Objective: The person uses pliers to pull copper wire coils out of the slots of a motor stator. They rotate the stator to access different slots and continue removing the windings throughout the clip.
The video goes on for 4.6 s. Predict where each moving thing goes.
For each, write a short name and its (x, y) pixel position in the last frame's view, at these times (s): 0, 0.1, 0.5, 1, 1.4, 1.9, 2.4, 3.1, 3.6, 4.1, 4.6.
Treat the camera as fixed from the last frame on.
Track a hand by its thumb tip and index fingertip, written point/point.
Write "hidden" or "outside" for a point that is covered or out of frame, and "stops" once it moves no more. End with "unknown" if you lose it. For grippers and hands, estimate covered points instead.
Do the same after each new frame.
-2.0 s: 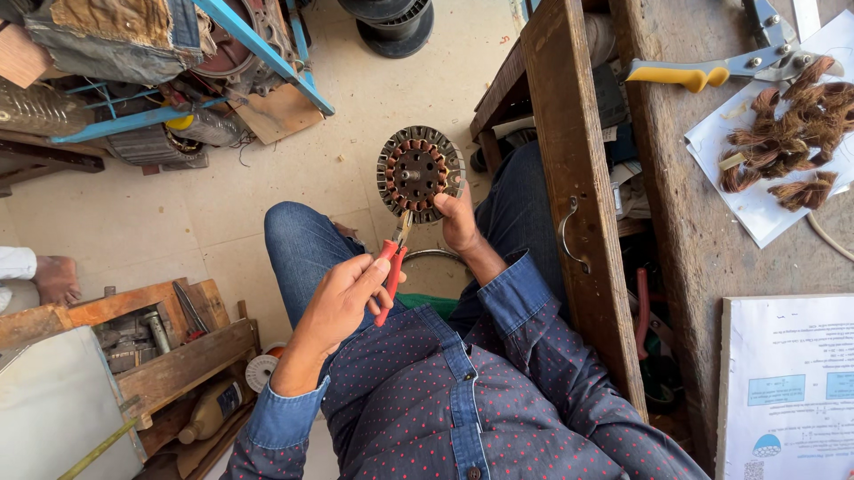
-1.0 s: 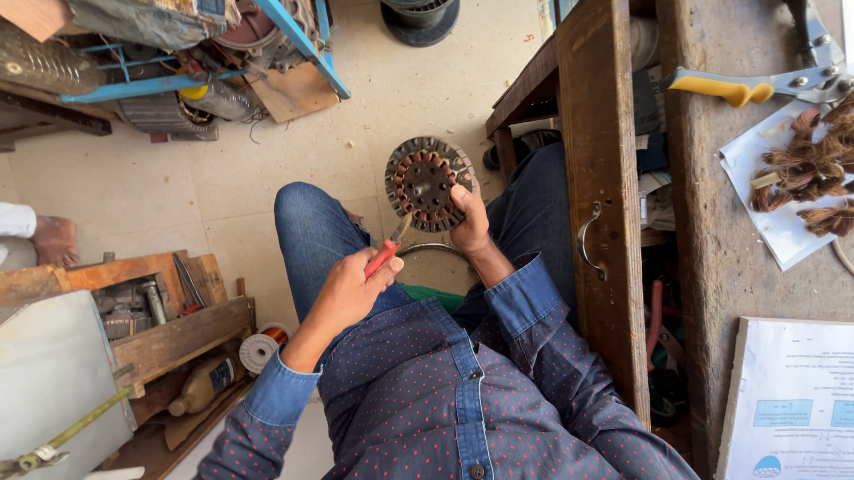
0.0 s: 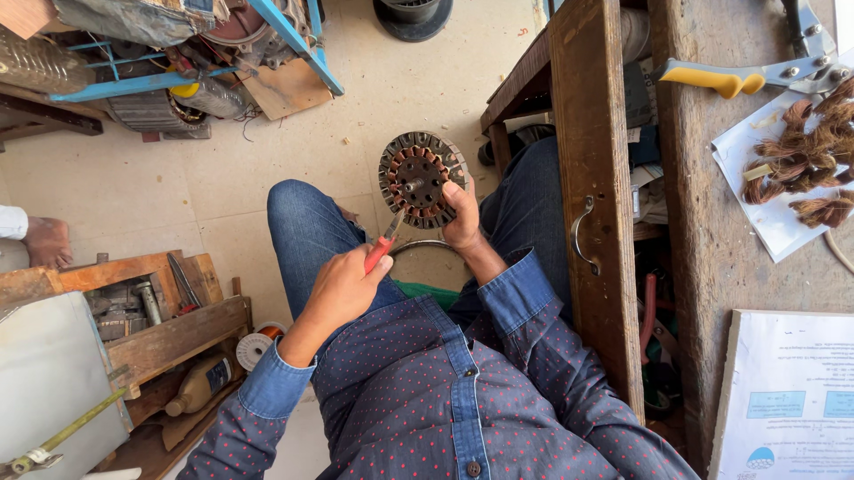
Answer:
left hand: (388, 259)/(377, 261) (383, 256)/(370, 258) (388, 255)/(371, 269) (397, 250)/(380, 261) (381, 242)/(369, 244) (380, 254)/(367, 264) (383, 253)/(373, 261) (383, 254)/(373, 261) (394, 243)/(380, 256) (372, 254)/(369, 258) (377, 253)/(369, 258)
right hand: (452, 186)/(428, 157) (445, 190)/(426, 158) (438, 202)/(422, 157) (448, 193)/(430, 158) (443, 195)/(425, 158) (438, 196)/(424, 156) (417, 208)/(421, 168) (431, 203)/(416, 163) (429, 203)/(416, 161) (422, 201)/(414, 171) (409, 210)/(414, 176)

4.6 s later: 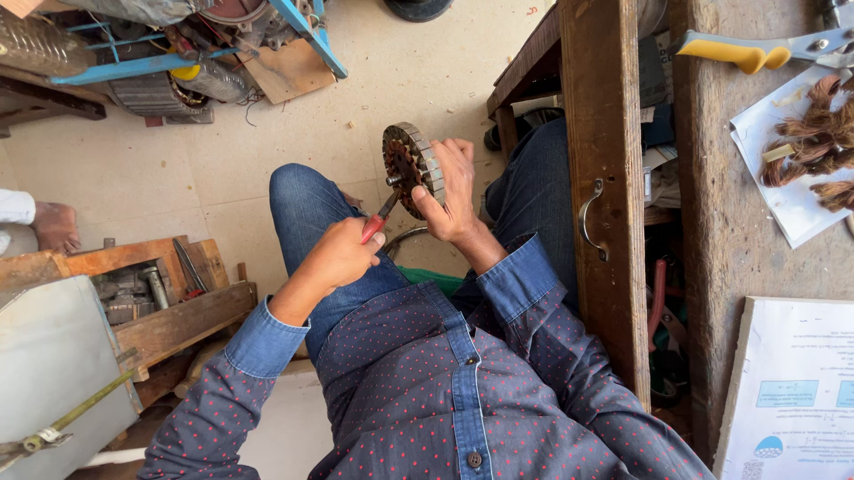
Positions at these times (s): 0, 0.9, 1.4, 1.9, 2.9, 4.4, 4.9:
round motor stator with copper coils: (412, 169) (406, 176) (413, 175) (417, 171) (411, 180) (427, 154) (420, 164)
red-handled pliers: (375, 225) (364, 225) (370, 232) (375, 229) (373, 228) (383, 252) (379, 243)
left hand: (381, 238)/(373, 244) (367, 241)/(362, 245) (377, 241)/(378, 242) (384, 239)/(386, 235) (391, 236)/(370, 239) (374, 269)/(396, 263) (376, 252)/(388, 263)
right hand: (413, 195)/(419, 160) (406, 208)/(416, 168) (439, 191)/(421, 148) (439, 195)/(424, 147) (417, 210)/(418, 168) (477, 146)/(442, 128) (468, 153)/(431, 136)

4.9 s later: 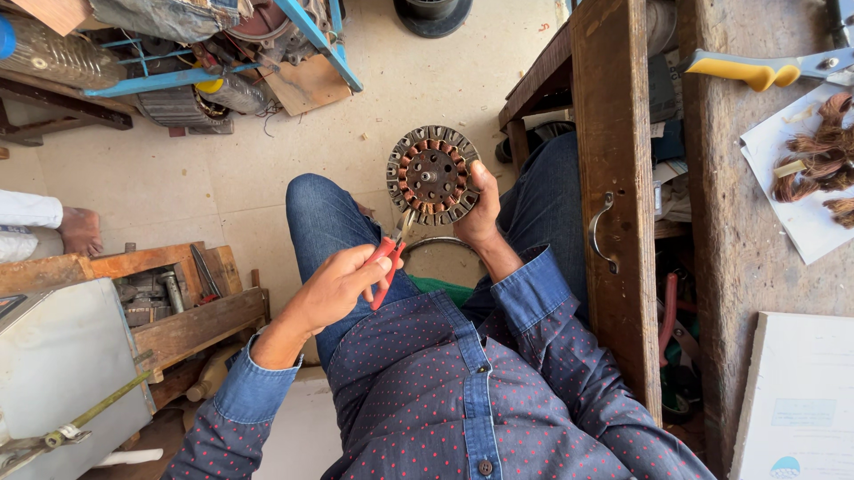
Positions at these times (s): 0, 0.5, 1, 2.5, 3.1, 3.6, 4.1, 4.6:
red-handled pliers: (391, 252) (389, 248) (387, 254) (380, 247) (381, 248) (386, 239) (382, 242) (377, 241)
left hand: (388, 261)/(399, 272) (391, 260)/(371, 271) (398, 265)/(386, 255) (388, 255)/(371, 265) (396, 255)/(374, 264) (393, 249)/(388, 247) (391, 252)/(385, 261) (384, 251)/(375, 261)
right hand: (480, 165)/(444, 148) (476, 169)/(438, 154) (473, 180)/(441, 158) (455, 189)/(431, 161) (462, 191)/(430, 161) (468, 181)/(439, 156) (461, 181)/(430, 157) (447, 200)/(430, 163)

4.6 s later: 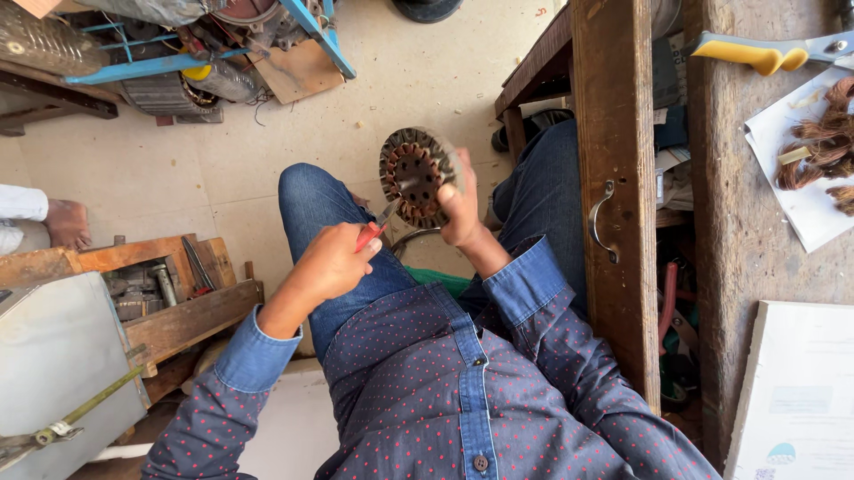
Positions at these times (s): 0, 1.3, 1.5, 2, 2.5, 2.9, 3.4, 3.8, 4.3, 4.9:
round motor stator with copper coils: (419, 177) (434, 166) (431, 170) (424, 173) (420, 175) (420, 181) (435, 167) (427, 174) (428, 173) (426, 165)
red-handled pliers: (372, 232) (383, 224) (381, 233) (379, 235) (380, 240) (378, 238) (390, 234) (383, 238) (391, 238) (355, 193)
left hand: (380, 242)/(371, 252) (397, 235)/(384, 229) (385, 244)/(366, 235) (381, 246)/(358, 251) (377, 244)/(374, 249) (378, 249)/(361, 258) (390, 239)/(393, 243) (393, 247)/(392, 250) (411, 245)/(402, 253) (376, 194)/(378, 198)
right hand: (444, 190)/(426, 151) (471, 176)/(443, 141) (466, 182)/(440, 143) (453, 184)/(429, 148) (456, 167)/(423, 150) (444, 197)/(428, 159) (476, 176)/(443, 145) (466, 184)/(443, 148) (475, 172)/(437, 146) (472, 136)/(421, 132)

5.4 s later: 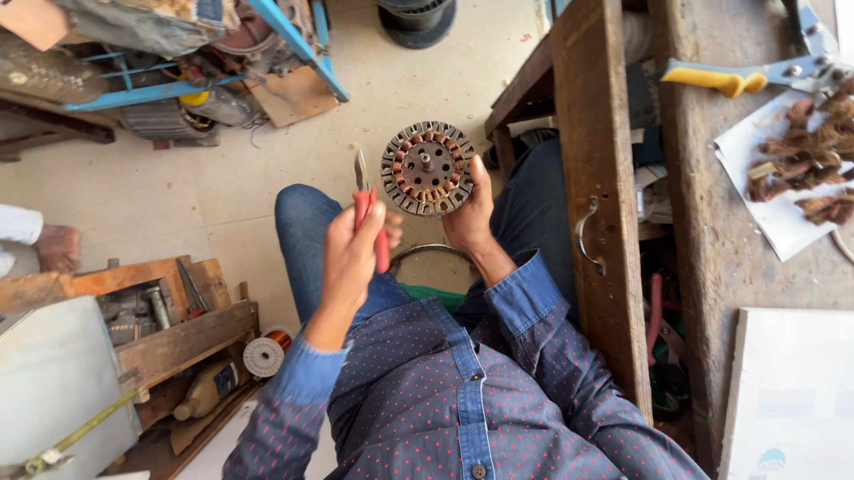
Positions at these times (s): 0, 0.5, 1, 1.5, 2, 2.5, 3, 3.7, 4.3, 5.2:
round motor stator with copper coils: (428, 168) (429, 174) (426, 180) (429, 184) (427, 190) (426, 187) (432, 178) (427, 184) (425, 186) (425, 191)
red-handled pliers: (367, 207) (390, 257) (389, 258) (390, 260) (396, 265) (390, 259) (387, 254) stops
left hand: (378, 208)/(389, 214) (390, 272)/(392, 280) (389, 271)/(394, 280) (391, 266)/(394, 280) (411, 272)/(407, 283) (405, 260)/(398, 266) (396, 268)/(381, 274) (390, 268)/(372, 281) (388, 266)/(380, 267) (389, 264)/(384, 272)
right hand: (479, 159)/(439, 144) (476, 168)/(439, 151) (470, 173)/(431, 157) (465, 193)/(433, 163) (466, 198)/(439, 166) (462, 193)/(434, 164) (471, 181)/(441, 155) (463, 193)/(432, 163) (461, 193)/(435, 166) (443, 209)/(427, 169)

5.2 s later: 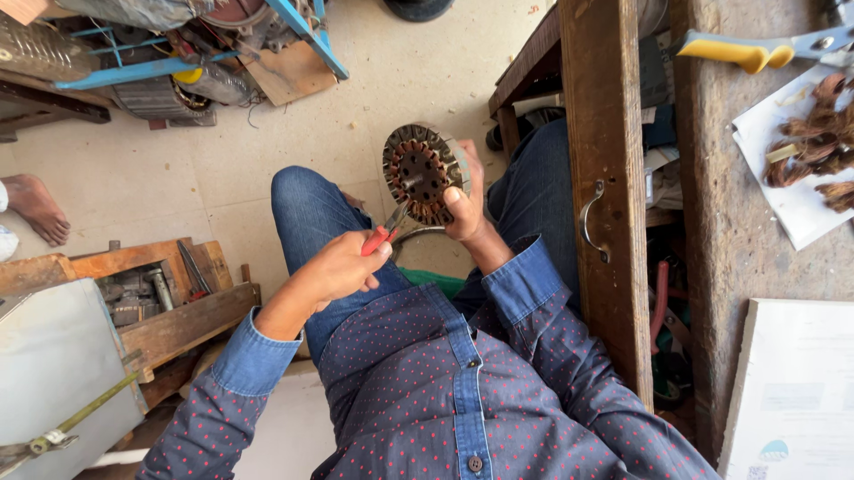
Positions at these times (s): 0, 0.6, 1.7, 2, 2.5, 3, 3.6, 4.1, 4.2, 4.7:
right hand: (443, 193)/(427, 150) (451, 195)/(428, 154) (465, 174)/(448, 142) (462, 178)/(437, 142) (457, 183)/(432, 150) (457, 186)/(430, 149) (464, 182)/(446, 140) (475, 174)/(452, 137) (474, 172)/(454, 138) (468, 188)/(445, 142)

